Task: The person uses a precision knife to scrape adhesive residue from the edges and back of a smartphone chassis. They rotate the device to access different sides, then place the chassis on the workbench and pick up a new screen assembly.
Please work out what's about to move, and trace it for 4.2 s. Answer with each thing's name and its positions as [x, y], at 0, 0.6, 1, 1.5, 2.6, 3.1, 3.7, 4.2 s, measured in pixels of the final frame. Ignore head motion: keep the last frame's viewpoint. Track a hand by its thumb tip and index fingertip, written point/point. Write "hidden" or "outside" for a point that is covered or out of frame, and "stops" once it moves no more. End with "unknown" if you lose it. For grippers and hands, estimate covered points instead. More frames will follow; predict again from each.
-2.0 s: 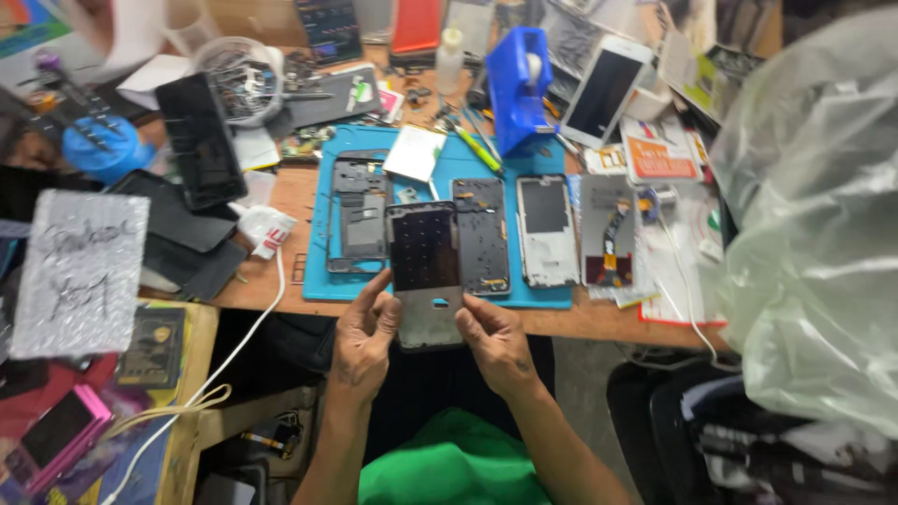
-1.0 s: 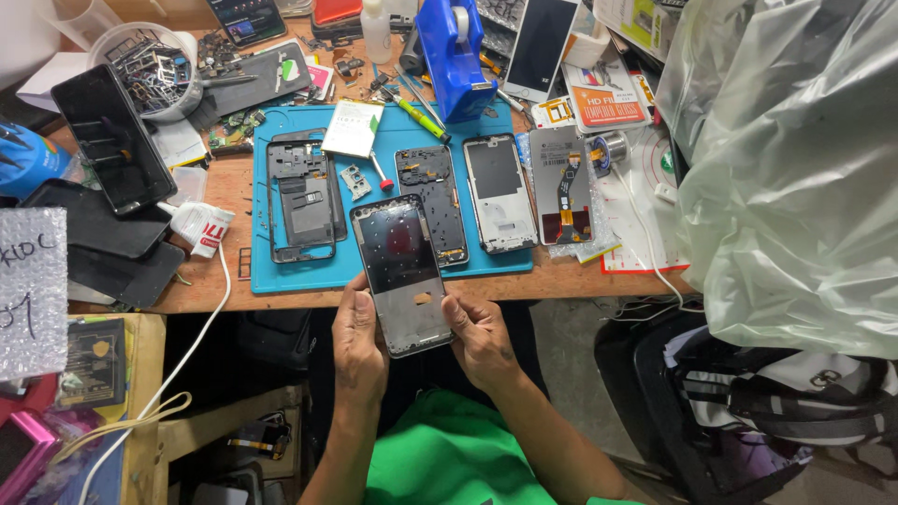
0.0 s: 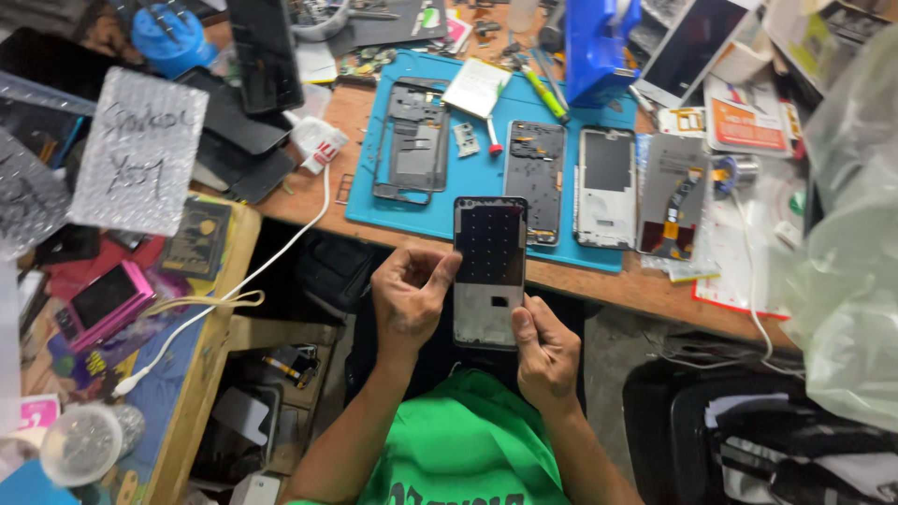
black and silver phone chassis: [490, 272] [492, 280] [562, 314] [482, 262] [477, 225] [464, 221] [467, 229] [461, 237]
left hand: [456, 253]/[448, 260] [448, 224]/[434, 240] [375, 283]/[395, 300] [455, 296]/[463, 296] [452, 267]/[460, 254] [444, 259]/[454, 251] [444, 243]/[434, 228] [429, 223]/[432, 229]
right hand: [518, 308]/[503, 291] [524, 318]/[510, 309] [618, 386]/[578, 358] [515, 303]/[504, 283] [500, 282]/[504, 245] [471, 292]/[494, 227] [473, 288]/[506, 234] [467, 295]/[506, 251]

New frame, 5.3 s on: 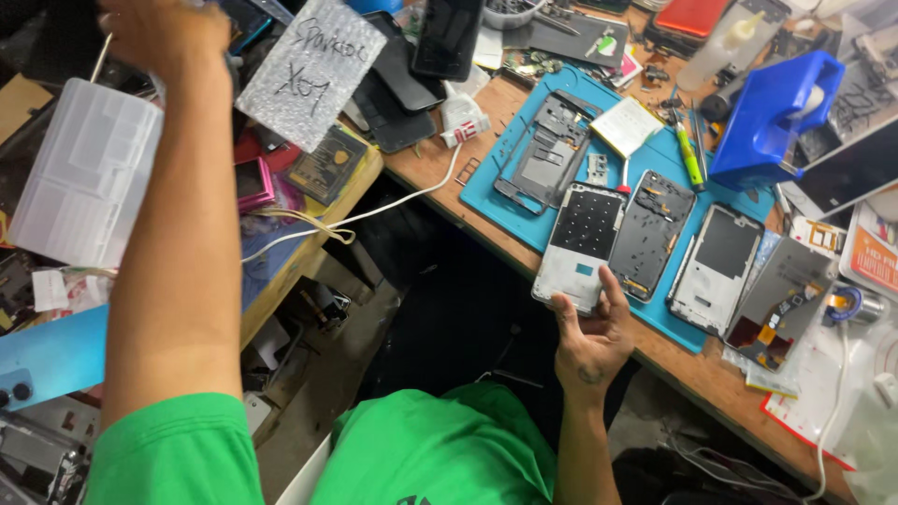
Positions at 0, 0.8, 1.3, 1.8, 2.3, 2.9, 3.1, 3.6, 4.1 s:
black and silver phone chassis: [579, 247] [582, 247] [621, 229] stops
bubble wrap sleeve with marker writing: hidden [180, 46] [117, 45] [344, 86] [622, 279] [619, 312] [629, 315] [614, 287] [554, 238]
right hand: [557, 294]/[604, 266] [552, 310]/[582, 274] [549, 307]/[578, 273] [565, 333]/[604, 292] [698, 329]/[732, 299] [707, 308]/[684, 295] [693, 322]/[675, 299] [668, 298]/[649, 292] [774, 259]/[769, 257]

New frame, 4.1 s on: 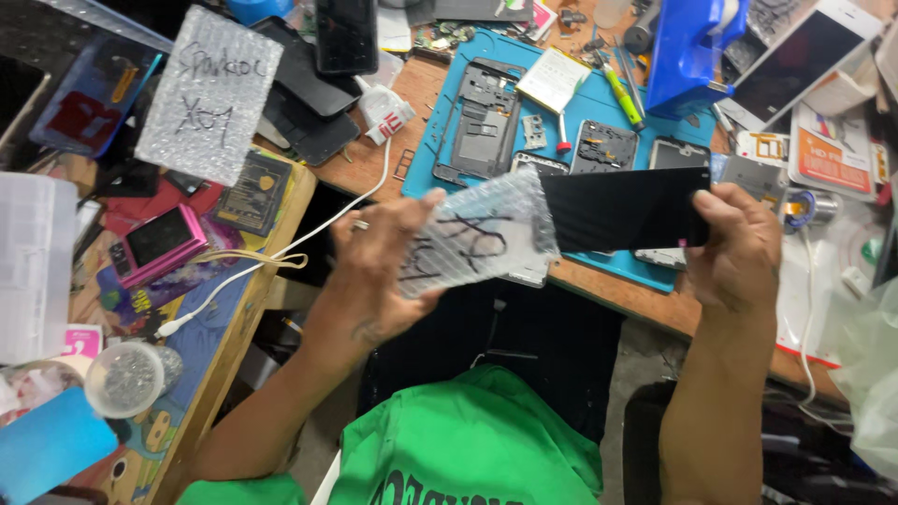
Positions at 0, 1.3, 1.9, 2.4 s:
bubble wrap sleeve with marker writing: [477, 234] [161, 136] stops
new phone screen assembly with red tabs: [623, 210] [672, 277] [649, 259] [660, 275]
left hand: [443, 294]/[434, 188] [587, 314]/[594, 253] [603, 322]/[593, 212] [458, 248]/[455, 211]
right hand: [707, 198]/[702, 198] [725, 255]/[721, 251] [644, 312]/[634, 223] [682, 318]/[640, 234]

